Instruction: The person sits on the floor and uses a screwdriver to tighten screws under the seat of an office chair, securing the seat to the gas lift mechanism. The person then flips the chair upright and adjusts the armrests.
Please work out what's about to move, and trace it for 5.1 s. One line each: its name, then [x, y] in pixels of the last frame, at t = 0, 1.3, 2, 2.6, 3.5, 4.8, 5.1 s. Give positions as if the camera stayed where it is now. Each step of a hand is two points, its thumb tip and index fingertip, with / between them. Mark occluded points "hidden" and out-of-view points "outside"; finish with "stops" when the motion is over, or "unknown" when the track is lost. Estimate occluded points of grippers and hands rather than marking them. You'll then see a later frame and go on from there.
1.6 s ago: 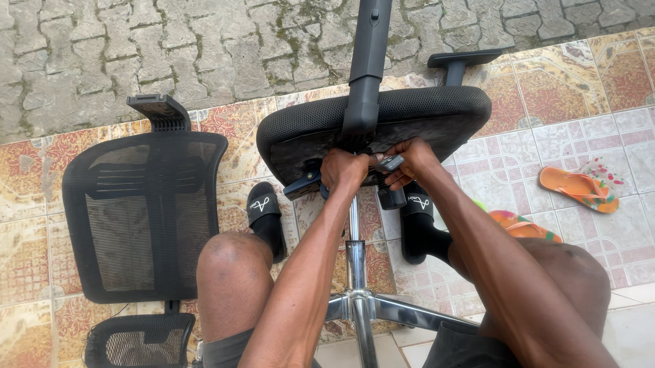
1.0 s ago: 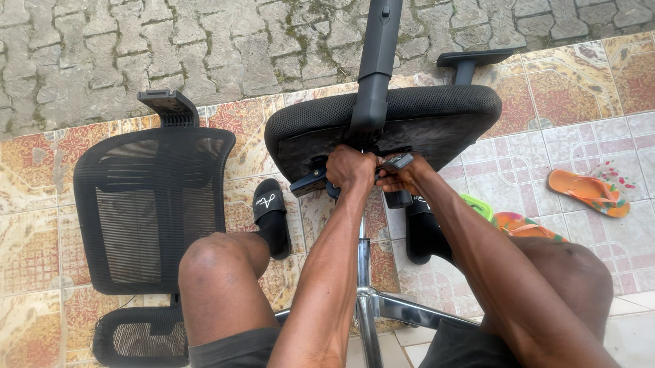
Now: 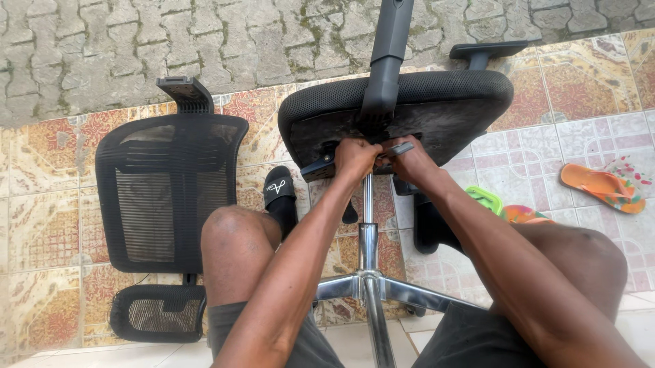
small silver hex key screwdriver: hidden [340, 192] [433, 173] [483, 162] [410, 114] [543, 81] [544, 80]
left hand: [380, 146]/[375, 159] [346, 206]/[344, 193] [416, 189]/[421, 177] [489, 179]/[501, 169] [393, 111]/[360, 114] [399, 96]/[378, 79] [389, 99]/[369, 80]
right hand: [388, 152]/[378, 152] [336, 208]/[349, 214] [456, 163]/[437, 173] [484, 160]/[476, 171] [406, 107]/[389, 130] [531, 77]/[511, 80] [510, 95]/[501, 96]

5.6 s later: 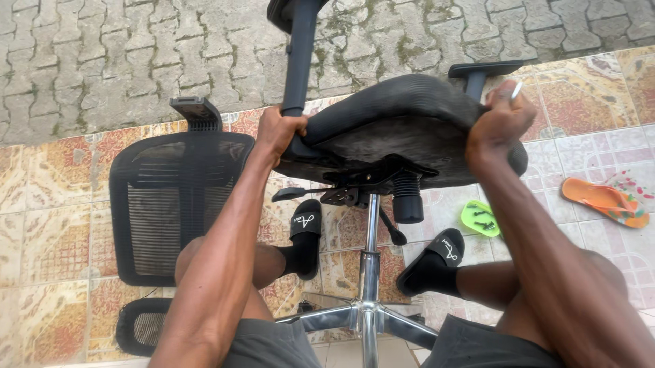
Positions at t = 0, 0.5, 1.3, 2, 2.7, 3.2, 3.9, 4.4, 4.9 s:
black office chair seat with chrome base: [397, 138] [394, 142] [361, 146] [359, 139] [357, 132] [367, 151] [340, 153] [340, 133] [373, 188]
black T-shaped armrest: [475, 85] [475, 85] [475, 85] [475, 85] [475, 85] [475, 85] [475, 85] [475, 85] [477, 100]
small silver hex key screwdriver: [516, 91] [442, 90] [427, 80] [471, 176] [485, 156] [443, 140] [453, 81] hidden hidden
left hand: [301, 129]/[301, 126] [284, 136]/[271, 128] [290, 133]/[267, 129] [431, 131]/[432, 50] [391, 120]/[360, 104] [297, 156]/[292, 122] [228, 141]/[244, 94] [473, 127]/[470, 112] [467, 133]/[445, 131]
right hand: [515, 76]/[490, 103] [436, 81]/[423, 112] [419, 79]/[406, 103] [466, 174]/[453, 172] [487, 148]/[472, 153] [447, 133]/[440, 144] [450, 81]/[432, 97] [507, 119]/[506, 126] [471, 154]/[465, 166]

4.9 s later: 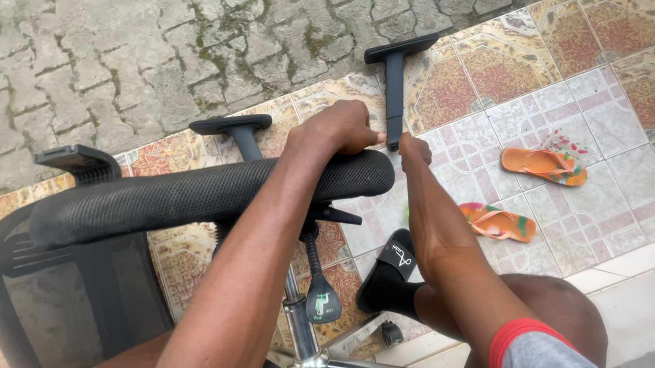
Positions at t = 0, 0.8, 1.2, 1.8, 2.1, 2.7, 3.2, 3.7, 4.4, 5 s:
black T-shaped armrest: [395, 87] [445, 214] outside outside outside outside [252, 273] [346, 224] [328, 203] outside
left hand: [385, 139]/[363, 138] [378, 148]/[357, 139] [364, 158]/[281, 173] [305, 237]/[291, 188] [342, 185]/[323, 169] [309, 182]/[296, 184] [324, 179]/[304, 172] [345, 183]/[320, 172] [333, 178]/[300, 179] [310, 304]/[309, 251]
right hand: [406, 138]/[403, 152] [428, 135]/[426, 152] [388, 340]/[416, 336] [361, 273]/[337, 267] [323, 261]/[314, 238] [334, 184]/[333, 193] [325, 199]/[333, 186] [431, 182]/[428, 186] [395, 205]/[403, 211] [503, 176]/[458, 181]

